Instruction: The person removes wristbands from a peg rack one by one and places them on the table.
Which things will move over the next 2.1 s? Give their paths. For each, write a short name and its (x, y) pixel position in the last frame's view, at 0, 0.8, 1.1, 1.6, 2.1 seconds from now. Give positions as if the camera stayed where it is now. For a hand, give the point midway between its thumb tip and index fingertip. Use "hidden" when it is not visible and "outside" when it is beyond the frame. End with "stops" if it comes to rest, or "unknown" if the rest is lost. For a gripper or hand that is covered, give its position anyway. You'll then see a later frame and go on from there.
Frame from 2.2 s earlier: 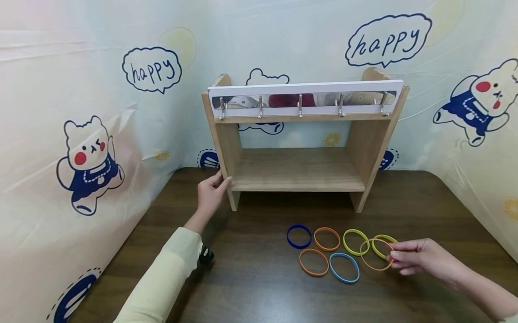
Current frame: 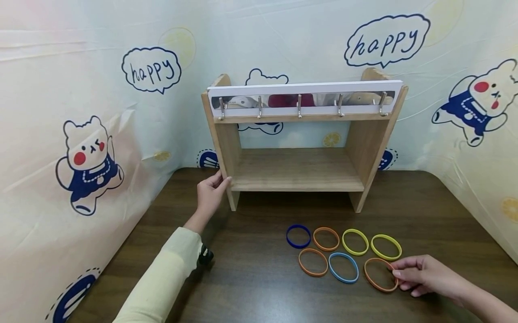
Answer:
right hand: (386, 272) (388, 273) (389, 272) (387, 262) (384, 234)

